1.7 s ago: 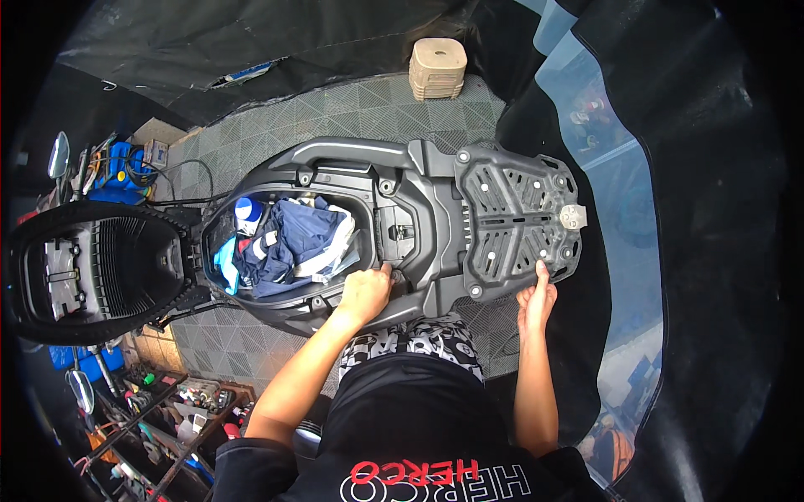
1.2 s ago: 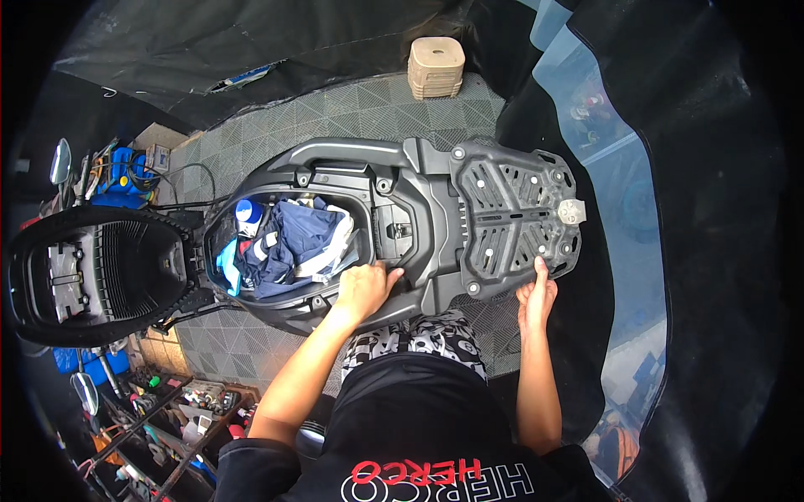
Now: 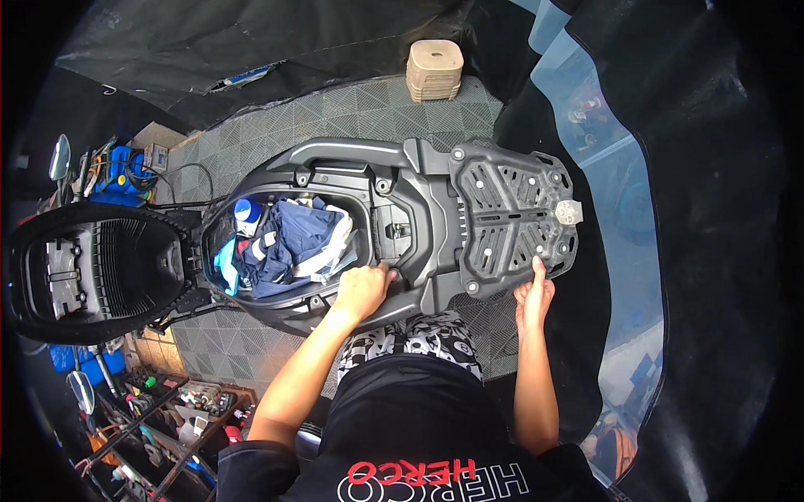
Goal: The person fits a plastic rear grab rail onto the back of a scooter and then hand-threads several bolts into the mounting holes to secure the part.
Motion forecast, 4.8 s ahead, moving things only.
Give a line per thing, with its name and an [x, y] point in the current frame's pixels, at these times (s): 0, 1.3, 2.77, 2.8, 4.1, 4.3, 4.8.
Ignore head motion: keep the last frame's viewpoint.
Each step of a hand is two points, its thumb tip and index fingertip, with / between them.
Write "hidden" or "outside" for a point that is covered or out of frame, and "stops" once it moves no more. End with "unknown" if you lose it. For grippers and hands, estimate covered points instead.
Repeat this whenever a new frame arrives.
grey grab rail with luggage rack: [467, 221] [468, 220] [493, 213] [493, 213] [429, 251] stops
left hand: [393, 272]/[376, 270] [396, 273]/[382, 269] [348, 292]/[341, 303] [350, 291]/[343, 302] [358, 299]/[353, 308] stops
right hand: [537, 254]/[540, 284] [534, 252]/[539, 284] [560, 249]/[544, 260] [563, 250]/[546, 257] [470, 316]/[480, 328] [373, 233]/[403, 244] [299, 168]/[303, 159]

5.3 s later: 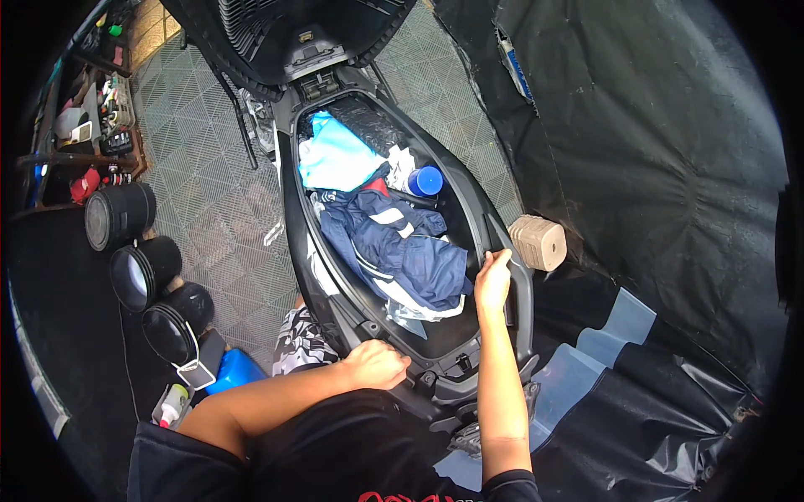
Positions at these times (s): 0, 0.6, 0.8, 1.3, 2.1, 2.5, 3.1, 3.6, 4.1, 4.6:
right hand: [489, 251]/[501, 250] [493, 251]/[499, 254] [493, 251]/[500, 253] [492, 253]/[500, 255] [490, 258]/[495, 258] [486, 258]/[494, 260] stops

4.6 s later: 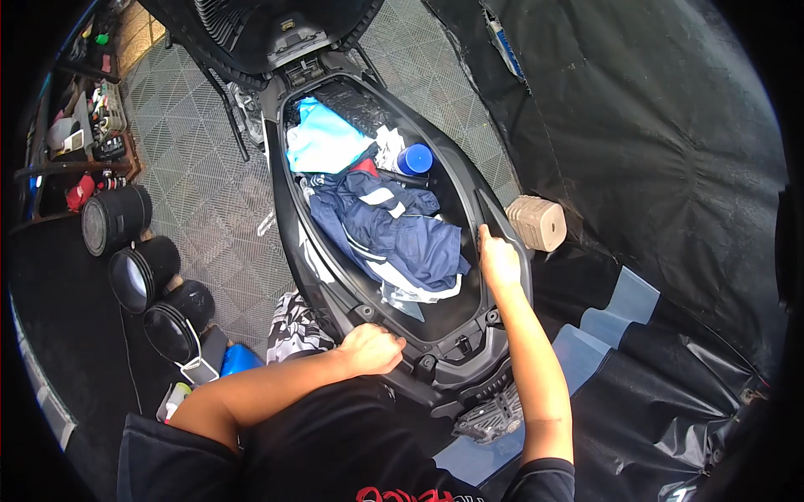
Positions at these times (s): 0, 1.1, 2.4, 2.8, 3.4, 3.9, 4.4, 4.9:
right hand: [480, 240]/[487, 230] [486, 244]/[489, 234] [485, 241]/[488, 234] [482, 238]/[488, 233] [482, 241]/[482, 234] [486, 240]/[488, 233] [451, 335]/[447, 341] [416, 358]/[407, 354]

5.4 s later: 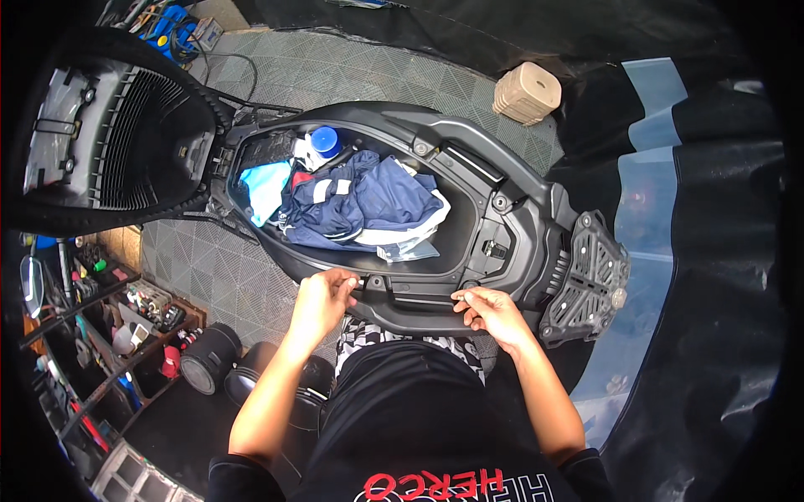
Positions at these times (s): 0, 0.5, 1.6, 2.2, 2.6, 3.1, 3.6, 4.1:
grey grab rail with luggage rack: [559, 270] [559, 270] [551, 270] [542, 269] [538, 268] [533, 266] stops
left hand: [354, 280]/[356, 277] [362, 283]/[364, 276] [371, 280]/[361, 278] [371, 280]/[361, 278] [369, 278]/[360, 277] [358, 278]/[345, 278] [361, 275]/[350, 278] [356, 271]/[345, 275]
right hand: [468, 291]/[456, 296] [588, 298]/[582, 318] [592, 321]/[583, 318] [588, 320]/[583, 327] stops

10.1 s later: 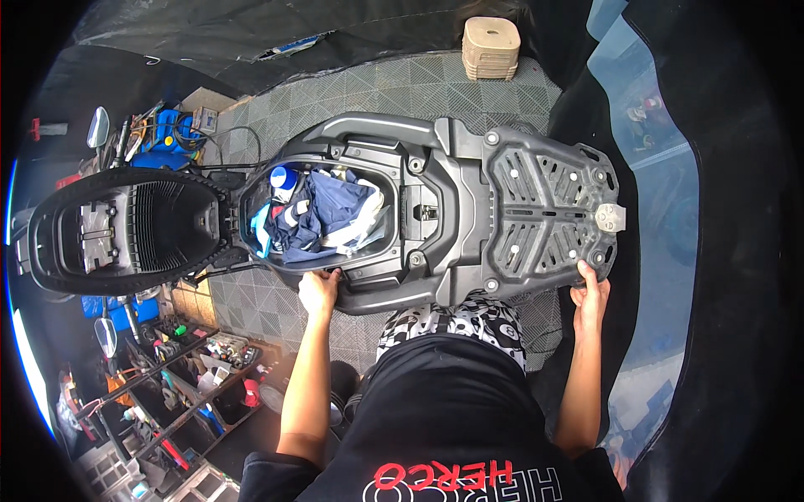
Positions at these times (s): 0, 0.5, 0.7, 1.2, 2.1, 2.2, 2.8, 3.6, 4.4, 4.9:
grey grab rail with luggage rack: [498, 212] [496, 211] [496, 211] [495, 211] [495, 211] [496, 212] [496, 212] [492, 213] [477, 213] [476, 210]
right hand: [581, 259]/[583, 269] [579, 261]/[584, 269] [579, 260]/[585, 270] [580, 260]/[584, 272] [581, 260]/[582, 269] [582, 260]/[581, 267] [580, 259]/[582, 268] [579, 261]/[580, 264] [569, 264]/[569, 266] [567, 265]/[565, 266]

